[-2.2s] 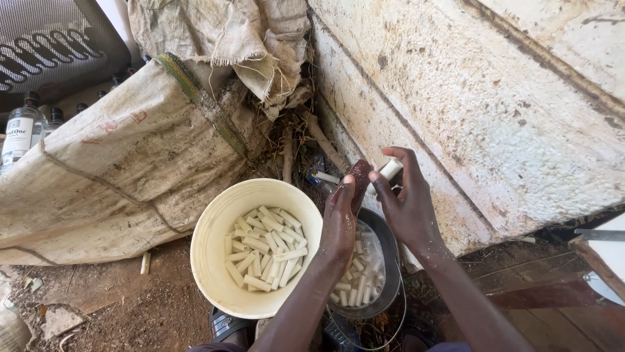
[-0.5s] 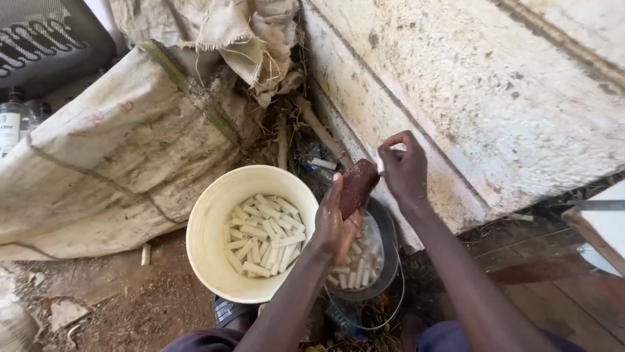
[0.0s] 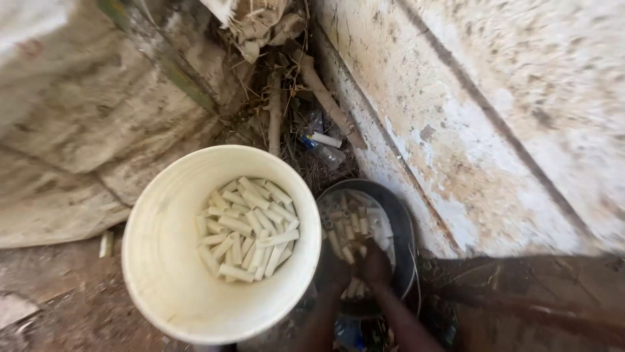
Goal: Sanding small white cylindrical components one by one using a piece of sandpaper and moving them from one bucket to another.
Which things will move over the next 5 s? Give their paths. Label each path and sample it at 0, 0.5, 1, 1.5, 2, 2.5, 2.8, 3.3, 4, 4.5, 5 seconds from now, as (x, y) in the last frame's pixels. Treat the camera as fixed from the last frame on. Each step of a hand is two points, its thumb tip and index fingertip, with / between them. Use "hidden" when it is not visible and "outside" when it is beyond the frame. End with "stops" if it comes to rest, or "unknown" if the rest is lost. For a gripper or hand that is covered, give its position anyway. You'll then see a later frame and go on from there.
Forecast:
dark red sandpaper: hidden hidden hidden (401, 181) (396, 159) (401, 147) (396, 139) (401, 131) (428, 142) (403, 124) (408, 125)
short white tube: (403, 186) (387, 204) (375, 217) (422, 154) (433, 138) (434, 131) (421, 140) (407, 134) (438, 114) (421, 129) (399, 149)
left hand: (344, 254)/(336, 247) (346, 234)/(334, 234) (361, 221)/(356, 224) (385, 151)/(405, 164) (385, 146)/(401, 144) (395, 139)/(402, 125) (391, 121)/(405, 116) (402, 101)/(428, 119) (434, 107)/(427, 98) (395, 117)/(424, 92) (407, 134)/(430, 120)
right hand: (358, 250)/(362, 252) (346, 226)/(352, 210) (375, 203)/(377, 205) (421, 134)/(441, 135) (428, 136)/(436, 101) (431, 130)/(426, 110) (420, 127)/(412, 107) (416, 121)/(415, 107) (443, 111)/(438, 102) (432, 122)/(418, 115) (422, 127)/(424, 127)

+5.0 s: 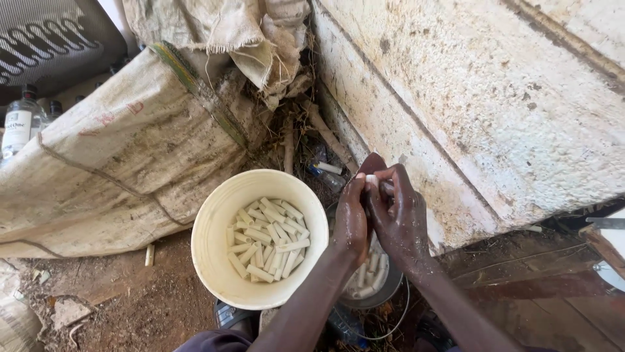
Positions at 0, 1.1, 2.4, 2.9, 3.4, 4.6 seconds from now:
dark red sandpaper: (371, 168) (377, 171) (357, 203) hidden hidden (366, 187)
short white tube: (371, 182) (392, 149) hidden (386, 220) (387, 216) hidden
left hand: (370, 174)/(386, 165) (375, 172)/(383, 157) (367, 210)/(361, 202) (361, 237)/(358, 224) (362, 223)/(365, 221) (367, 189)/(372, 196)
right hand: (385, 167)/(387, 167) (395, 156)/(398, 156) (358, 238)/(353, 236) (385, 210)/(370, 225) (380, 220)/(382, 210) (370, 236)/(366, 235)

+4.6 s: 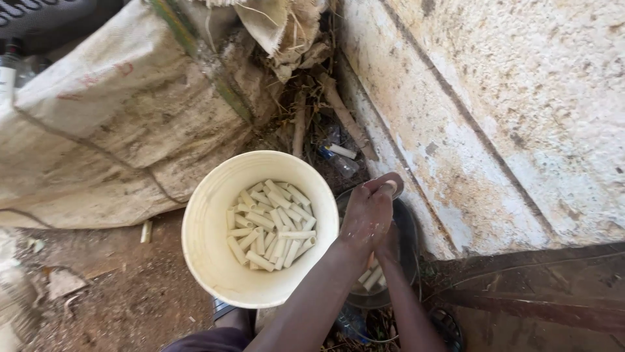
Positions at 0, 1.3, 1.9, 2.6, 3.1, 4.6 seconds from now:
dark red sandpaper: (385, 183) (386, 206) (385, 172) (393, 170) (408, 172) (393, 188)
longer white tube: hidden (388, 208) (417, 196) (435, 185) (439, 177) (406, 168)
left hand: (386, 187)/(390, 194) (395, 200)/(400, 203) (373, 144)/(352, 162) (381, 161)/(377, 169) (393, 160)/(395, 161) (395, 187)/(392, 157)
right hand: (380, 232)/(376, 230) (407, 192)/(390, 194) (429, 179)/(414, 156) (454, 161)/(428, 152) (458, 148)/(444, 154) (407, 187)/(398, 175)

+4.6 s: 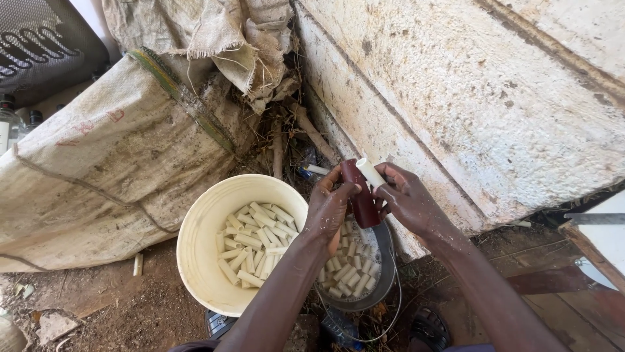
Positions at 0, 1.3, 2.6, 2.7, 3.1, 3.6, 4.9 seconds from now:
longer white tube: (372, 176) (373, 178) (371, 183) (374, 185) (370, 196) (372, 182) (369, 190)
left hand: (360, 191)/(357, 168) (365, 167)/(369, 175) (355, 173)/(360, 180) (354, 172)/(359, 179) (347, 170)/(351, 175) (355, 165)/(360, 167) (349, 168)/(352, 171)
right hand: (374, 192)/(366, 183) (376, 166)/(365, 170) (375, 172)/(370, 174) (378, 175)/(374, 177) (377, 185)/(376, 190) (378, 169)/(364, 169) (379, 185)/(377, 182)

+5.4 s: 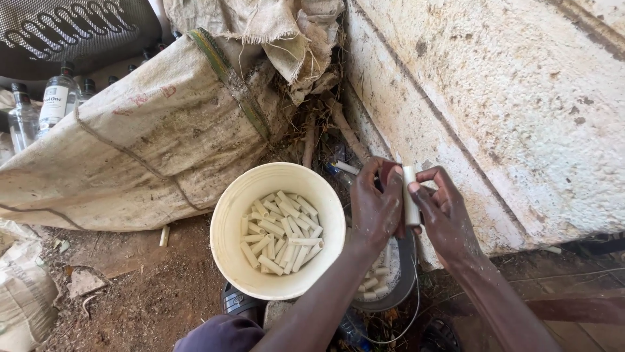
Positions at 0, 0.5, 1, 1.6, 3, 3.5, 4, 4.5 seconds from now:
dark red sandpaper: (393, 191) (394, 189) (393, 192) (392, 189) (408, 176) (393, 172) (377, 161) (399, 182)
longer white tube: (410, 196) (412, 185) (408, 188) (408, 198) (458, 163) (444, 168) (419, 172) (426, 164)
left hand: (398, 169)/(402, 170) (393, 162)/(397, 165) (394, 162)/(394, 161) (387, 171)/(392, 173) (377, 161)/(404, 166) (396, 183)/(395, 170) (384, 172)/(388, 142) (391, 167)/(406, 175)
right hand: (416, 187)/(413, 185) (418, 175)/(404, 171) (416, 184)/(415, 179) (409, 190)/(408, 188) (435, 156)/(432, 163) (427, 166)/(429, 166) (413, 178)/(414, 165) (410, 170)/(411, 169)

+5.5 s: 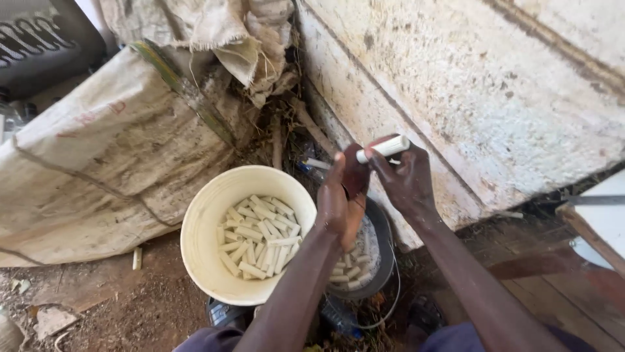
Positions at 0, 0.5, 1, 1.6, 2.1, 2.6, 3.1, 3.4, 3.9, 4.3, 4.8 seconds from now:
dark red sandpaper: (354, 171) (341, 172) (349, 166) (364, 173) (357, 167) (366, 163) (354, 163) (353, 162) (344, 159) stops
longer white tube: (383, 150) (371, 163) (368, 166) (398, 143) (426, 144) (381, 176) (387, 164) (384, 161) (374, 160) (346, 181) (364, 170)
left hand: (338, 158)/(358, 153) (327, 154)/(352, 152) (333, 154)/(356, 155) (349, 157)/(367, 153) (335, 162)/(355, 153) (354, 162)/(373, 160) (338, 156)/(354, 153) (331, 158)/(349, 155) (328, 155)/(347, 151) (318, 159)/(328, 161) (323, 156)/(335, 158)
right hand: (352, 168)/(352, 163) (359, 161)/(360, 154) (360, 161)/(364, 158) (385, 144)/(387, 144) (431, 140)/(417, 140) (371, 167)/(376, 164) (379, 164)/(389, 159) (373, 170)/(378, 165) (362, 173)/(363, 167) (361, 171)/(352, 181) (360, 158)/(361, 170)

